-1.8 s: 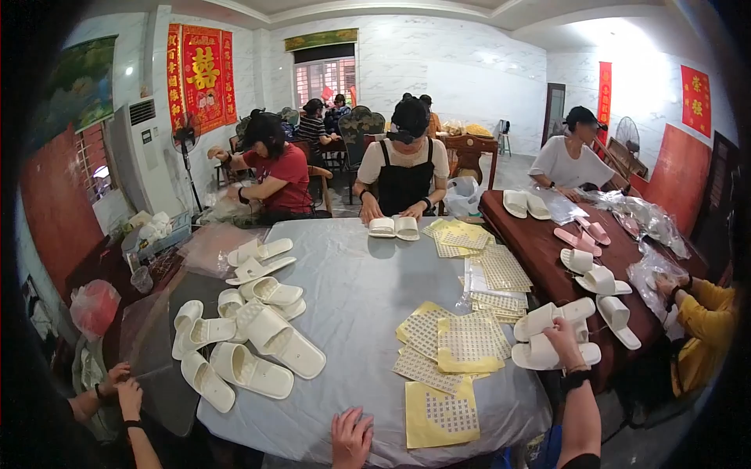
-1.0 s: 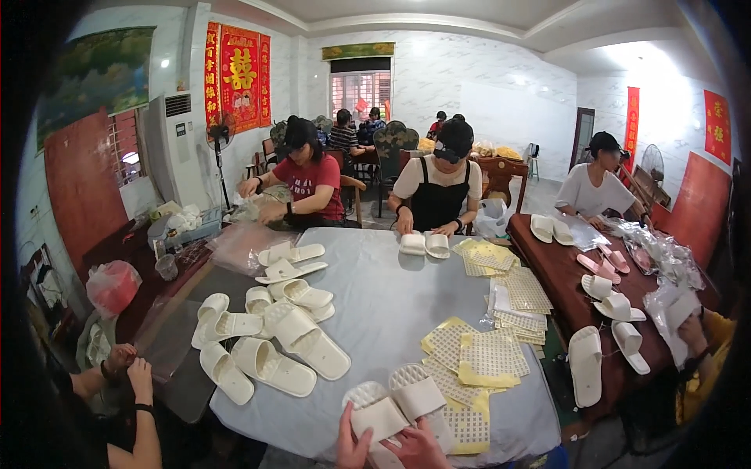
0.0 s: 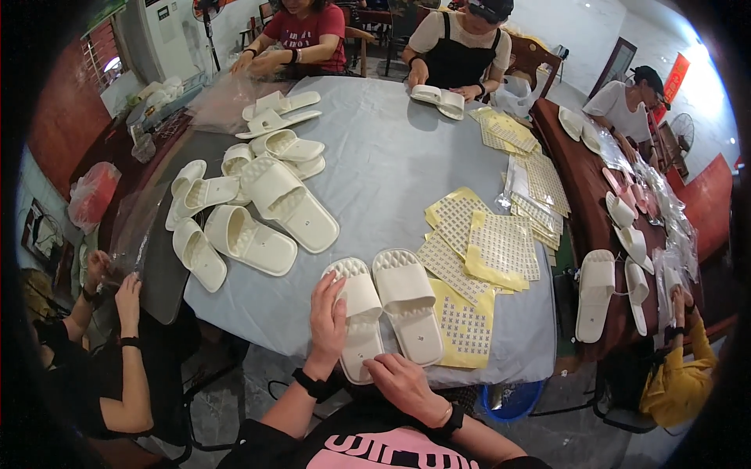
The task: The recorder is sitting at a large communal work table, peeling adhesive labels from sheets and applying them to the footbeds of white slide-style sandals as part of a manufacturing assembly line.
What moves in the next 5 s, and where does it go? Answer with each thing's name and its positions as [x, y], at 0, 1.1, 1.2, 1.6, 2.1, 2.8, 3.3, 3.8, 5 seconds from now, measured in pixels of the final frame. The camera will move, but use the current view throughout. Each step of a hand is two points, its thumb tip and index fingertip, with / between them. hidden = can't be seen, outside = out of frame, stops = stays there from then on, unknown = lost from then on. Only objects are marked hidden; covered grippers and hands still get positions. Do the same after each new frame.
right hand: [374, 376]/[366, 362] [426, 343]/[426, 336] stops

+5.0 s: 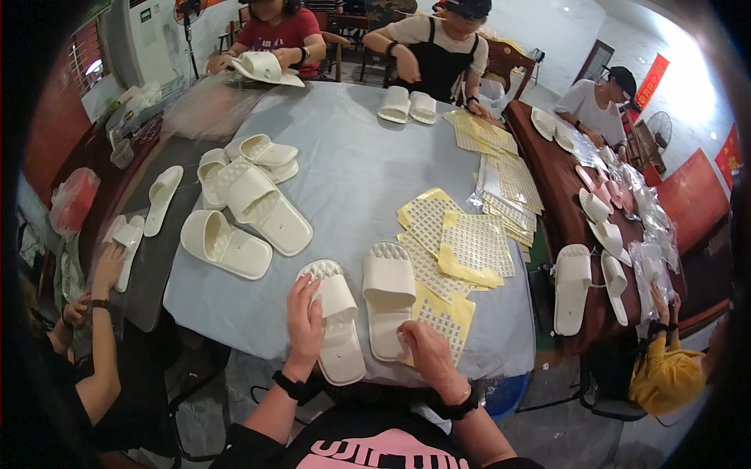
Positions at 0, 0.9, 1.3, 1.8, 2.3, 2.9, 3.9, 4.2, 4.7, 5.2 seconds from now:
right hand: [405, 337]/[407, 331] [545, 366]/[546, 370] [546, 365]/[550, 366] [496, 334]/[497, 330] [489, 326]/[491, 322] [479, 270]/[481, 266] [482, 271]/[485, 267] [485, 269]/[488, 266] [483, 271]/[485, 269] [399, 336]/[404, 330]

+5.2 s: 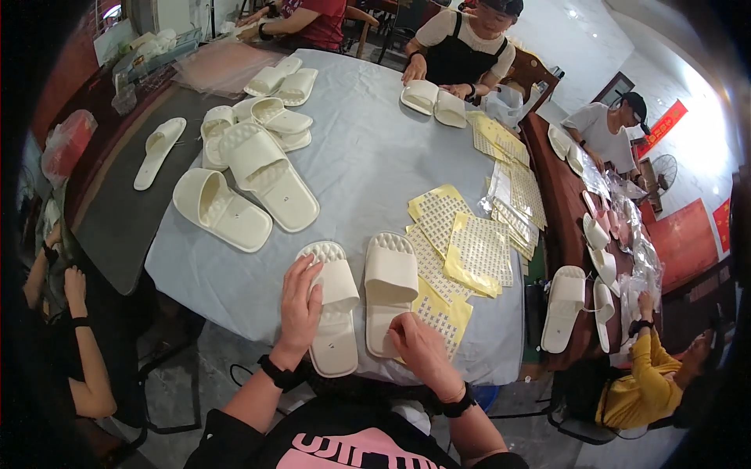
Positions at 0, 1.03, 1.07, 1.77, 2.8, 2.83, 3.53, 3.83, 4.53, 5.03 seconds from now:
white slide sandal: [331, 308] [333, 317] [333, 317] [328, 310] [179, 238] stops
white slide sandal: [390, 293] [390, 293] [390, 293] [380, 280] [207, 192] stops
white slide sandal: [563, 308] [563, 308] [563, 308] [563, 308] [563, 308] [563, 308] [576, 303] [580, 308] [423, 323] [356, 300]
white slide sandal: [603, 311] [603, 311] [603, 311] [603, 311] [603, 311] [603, 311] [604, 315] [602, 312] [466, 298] [404, 269]
left hand: [318, 287]/[320, 264] [346, 304]/[341, 269] [346, 306]/[342, 270] [341, 279]/[350, 265] [288, 301]/[286, 274] [299, 308]/[296, 281] [326, 320]/[325, 305] [327, 321]/[327, 306] [332, 321]/[331, 299] [310, 313]/[307, 291]
right hand: [392, 332]/[398, 327] [449, 317]/[451, 313] [457, 318]/[458, 315] [477, 327]/[478, 327] [501, 329]/[496, 328] [512, 329]/[507, 329] [586, 306]/[590, 302] [585, 314]/[585, 307] [444, 327]/[441, 308] [380, 312]/[377, 293]

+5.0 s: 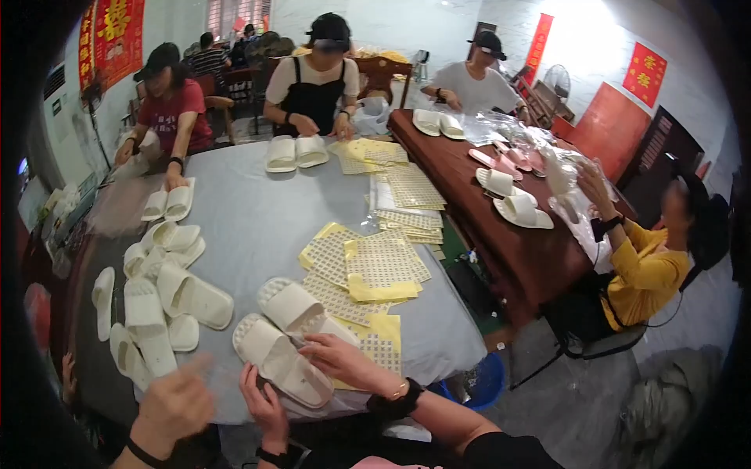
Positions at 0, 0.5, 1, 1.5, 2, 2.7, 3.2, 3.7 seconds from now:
stack of clear plastic bags: [581, 229] [581, 229] [581, 229] [578, 204] [579, 213] [583, 208] [582, 188] [580, 196]
left hand: [264, 386]/[251, 369] [259, 386]/[245, 370] [250, 390]/[228, 376] [242, 397]/[215, 386] [252, 387]/[228, 377] [248, 386]/[225, 374] [247, 397]/[222, 385] [250, 388]/[227, 378]
right hand: [315, 360]/[304, 346] [540, 266]/[547, 253] [567, 240]/[571, 228] [570, 233]/[571, 232] [575, 251]/[573, 247] [570, 239]/[568, 238] [560, 242]/[561, 237] [555, 240]/[557, 240]

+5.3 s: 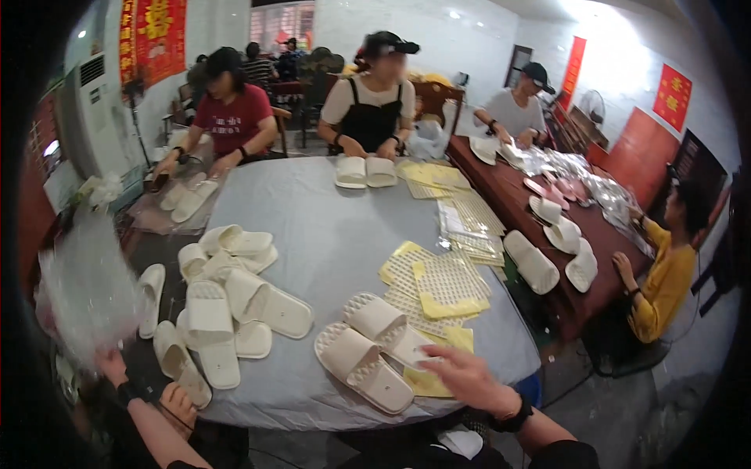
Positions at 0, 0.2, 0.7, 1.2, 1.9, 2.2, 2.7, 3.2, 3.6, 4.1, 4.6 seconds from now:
stack of clear plastic bags: [92, 293] [133, 323] [131, 317] [143, 298] stops
left hand: [107, 342]/[93, 336] [142, 331]/[128, 321] [133, 342]/[124, 335] [385, 340]/[394, 325] [397, 346]/[404, 330] [399, 347]/[405, 330] [397, 345]/[403, 331] [395, 345]/[400, 332] [396, 345]/[401, 331] [388, 344]/[395, 329] [387, 344]/[392, 332]
right hand: [444, 373]/[421, 364] [526, 369]/[516, 360] [501, 370]/[492, 362] [454, 376]/[444, 364] [398, 389]/[391, 383] [399, 391]/[387, 384] [393, 388]/[392, 382] [390, 389]/[389, 382] [392, 389]/[392, 383] [477, 369]/[480, 364] [561, 366]/[563, 369]

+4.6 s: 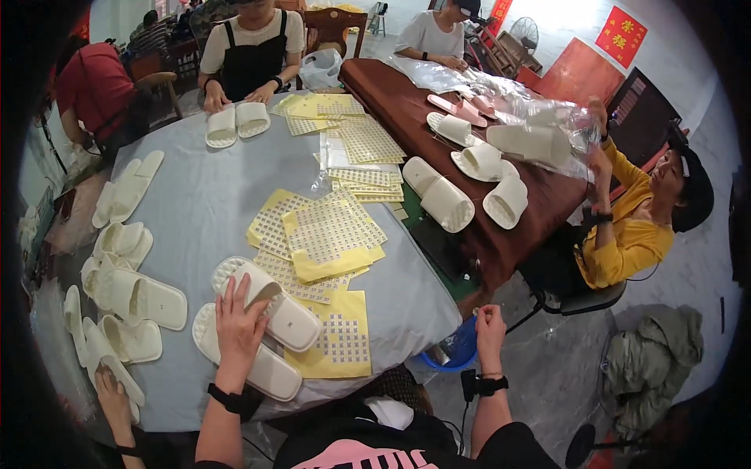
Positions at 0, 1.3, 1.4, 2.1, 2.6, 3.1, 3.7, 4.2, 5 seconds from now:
white slide sandal: [268, 304] [273, 303] [274, 302] [271, 302] [274, 302] [282, 299] stops
left hand: [263, 321]/[263, 306] [273, 321]/[272, 303] [274, 320]/[273, 302] [268, 319]/[268, 302] [273, 319]/[272, 302] [281, 313]/[277, 297] stops
right hand: [478, 310]/[482, 312] [374, 339]/[372, 332] [376, 337]/[375, 330] [481, 308]/[486, 309] [379, 338]/[377, 331] [385, 337]/[385, 334] [380, 332]/[379, 329] [381, 331]/[377, 330] [349, 343]/[352, 338]

